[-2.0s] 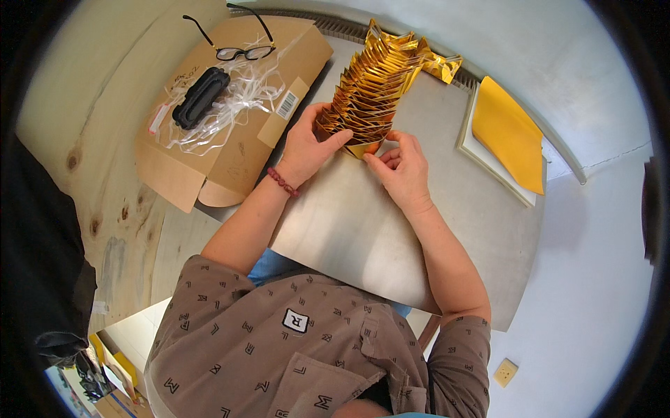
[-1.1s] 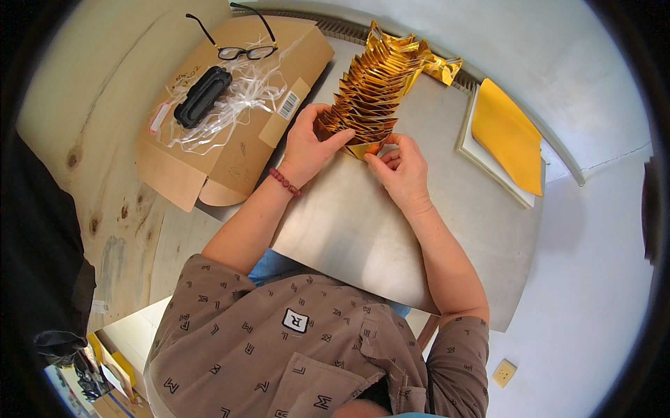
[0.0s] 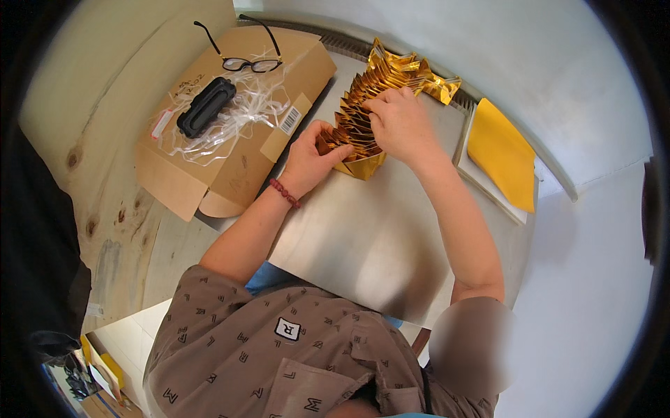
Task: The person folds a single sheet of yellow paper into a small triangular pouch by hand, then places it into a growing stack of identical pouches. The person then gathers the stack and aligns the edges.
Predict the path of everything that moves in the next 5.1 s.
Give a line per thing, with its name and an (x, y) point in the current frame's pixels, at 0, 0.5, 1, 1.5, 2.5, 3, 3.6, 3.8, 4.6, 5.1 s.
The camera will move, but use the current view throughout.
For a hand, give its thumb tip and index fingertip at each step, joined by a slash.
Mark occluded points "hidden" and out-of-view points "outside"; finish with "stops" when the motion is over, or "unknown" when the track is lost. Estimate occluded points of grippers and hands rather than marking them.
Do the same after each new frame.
left hand: (350, 149)/(336, 135) (350, 150)/(335, 139) (349, 150)/(335, 138) (351, 147)/(337, 131) (361, 131)/(347, 112) (358, 135)/(346, 118) (360, 134)/(347, 116) (360, 135)/(347, 116) (360, 134)/(340, 99) (364, 130)/(346, 96)
right hand: (378, 112)/(370, 103) (378, 114)/(367, 107) (376, 114)/(367, 109) (373, 119)/(365, 114) (375, 117)/(370, 117) (389, 101)/(378, 93) (387, 100)/(376, 95) (384, 101)/(377, 97) (383, 109)/(374, 102) (381, 113)/(372, 104)

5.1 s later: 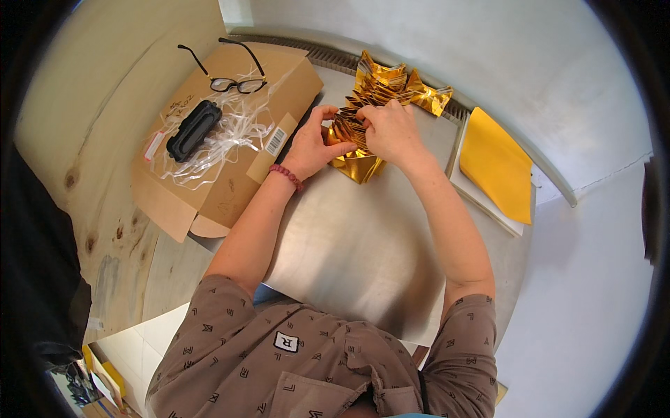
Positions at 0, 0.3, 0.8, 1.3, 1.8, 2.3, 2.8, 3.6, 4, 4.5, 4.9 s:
stack of folded gold paper pouches: (353, 140) (354, 140) (364, 134) (364, 135) (363, 136) (360, 137) (360, 138) (369, 152) (371, 156) (373, 164) (372, 167)
small bunch of folded gold paper pouches: hidden hidden hidden hidden hidden hidden hidden (370, 103) (391, 91) (387, 93) (388, 85)
left hand: (353, 146)/(335, 112) (353, 145)/(338, 119) (353, 141)/(345, 114) (352, 142)/(345, 120) (352, 142)/(344, 120) (353, 142)/(345, 120) (354, 142)/(344, 116) (360, 152)/(350, 123) (361, 154)/(350, 128) (361, 163)/(353, 135) (361, 165)/(354, 137)
right hand: (370, 128)/(361, 120) (370, 130)/(360, 122) (393, 105)/(384, 97) (389, 100)/(378, 92) (384, 104)/(377, 100) (383, 106)/(372, 102) (378, 117)/(370, 117) (380, 108)/(370, 112) (390, 105)/(392, 87) (385, 105)/(388, 99) (379, 88)/(385, 72)

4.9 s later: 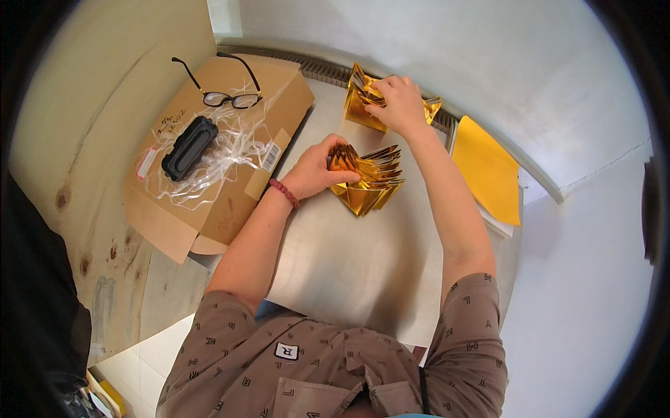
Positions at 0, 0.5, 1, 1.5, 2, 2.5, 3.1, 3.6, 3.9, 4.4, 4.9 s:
stack of folded gold paper pouches: (366, 179) (367, 184) (360, 216) (355, 235) (351, 247) (348, 249) (352, 260) (346, 249) stops
left hand: (355, 177)/(347, 150) (357, 183)/(350, 155) (358, 218)/(342, 184) (348, 254)/(338, 214) (338, 269)/(329, 232) (334, 265)/(323, 225) (329, 274)/(332, 245) (341, 258)/(333, 217) (342, 236)/(334, 213) (336, 230)/(334, 216) (328, 264)/(330, 228)
right hand: (370, 100)/(375, 84) (423, 155)/(398, 141) (369, 198)/(385, 187) (370, 207)/(380, 207) (361, 227)/(368, 213) (366, 228)/(372, 212) (349, 281)/(377, 228) (348, 266)/(368, 247) (344, 271)/(366, 249) (342, 273)/(370, 243) (351, 266)/(371, 242)

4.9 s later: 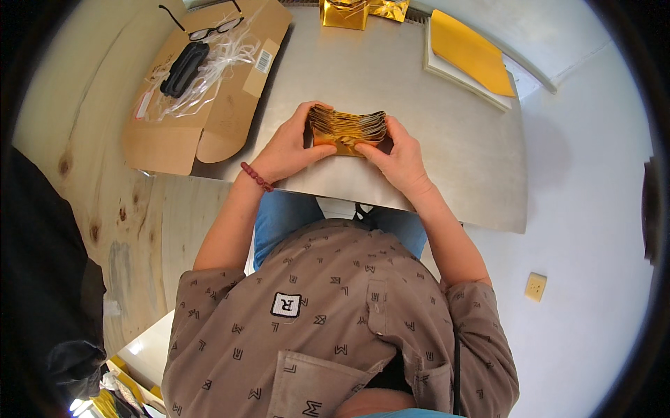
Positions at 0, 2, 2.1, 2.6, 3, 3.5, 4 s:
stack of folded gold paper pouches: (348, 130) (350, 137) (350, 135) (348, 134) (338, 132) (338, 139) (341, 123)
left hand: (336, 145)/(330, 109) (331, 148)/(324, 121) (330, 147)/(324, 120) (331, 148)/(327, 122) (334, 146)/(326, 121) (334, 152)/(330, 125) (327, 141)/(313, 97)
right hand: (359, 146)/(373, 120) (363, 153)/(371, 129) (363, 151)/(372, 128) (360, 151)/(371, 115) (349, 150)/(347, 109) (357, 149)/(346, 123) (359, 123)/(354, 121)

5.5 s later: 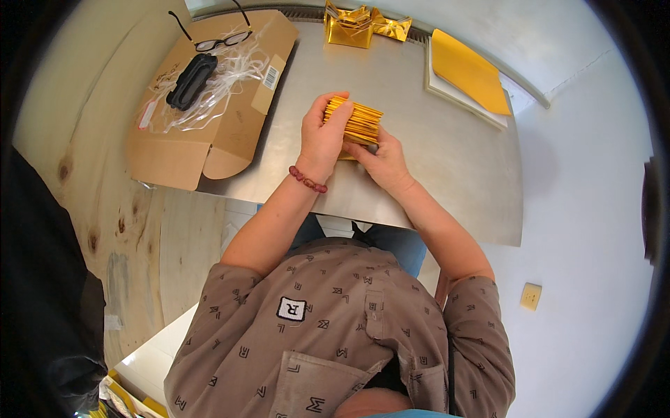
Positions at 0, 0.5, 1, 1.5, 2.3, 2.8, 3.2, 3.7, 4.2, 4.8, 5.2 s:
stack of folded gold paper pouches: (353, 123) (353, 125) (353, 125) (365, 119) (368, 120) (372, 124) (392, 101) (389, 123) (378, 122) (364, 132) (361, 132)
left hand: (346, 102)/(348, 95) (343, 103)/(347, 95) (343, 100)/(350, 95) (313, 107)/(314, 94) (355, 130)/(354, 102) (338, 124)/(336, 94) (366, 124)/(341, 76) (392, 177)/(352, 90) (363, 139)/(349, 96) (348, 144)/(340, 106) (361, 124)/(340, 100)
right hand: (345, 144)/(350, 124) (345, 145)/(350, 124) (343, 143)/(348, 125) (378, 128)/(373, 103) (381, 127)/(373, 96) (392, 129)/(382, 120) (395, 112)/(383, 99) (400, 132)/(382, 115) (373, 140)/(365, 118) (351, 148)/(352, 129) (346, 155)/(353, 127)

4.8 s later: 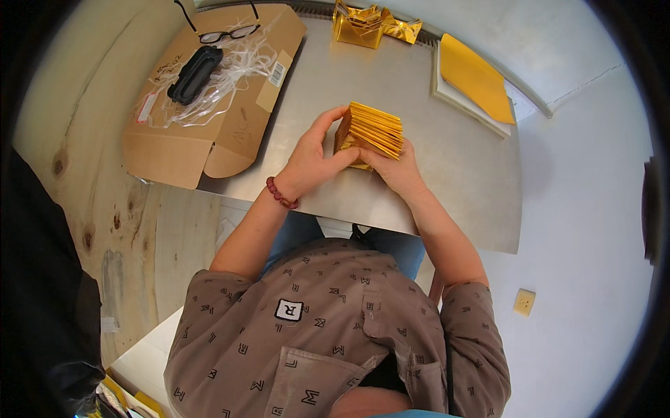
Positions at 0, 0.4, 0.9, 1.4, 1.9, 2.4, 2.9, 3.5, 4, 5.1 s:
left hand: (354, 147)/(348, 107) (369, 127)/(348, 101) (364, 124)/(359, 105) (357, 121)/(357, 104) (352, 122)/(358, 109) (351, 122)/(356, 104) (353, 116)/(361, 108) (350, 112)/(362, 108) (357, 121)/(363, 109) (360, 164)/(347, 94)

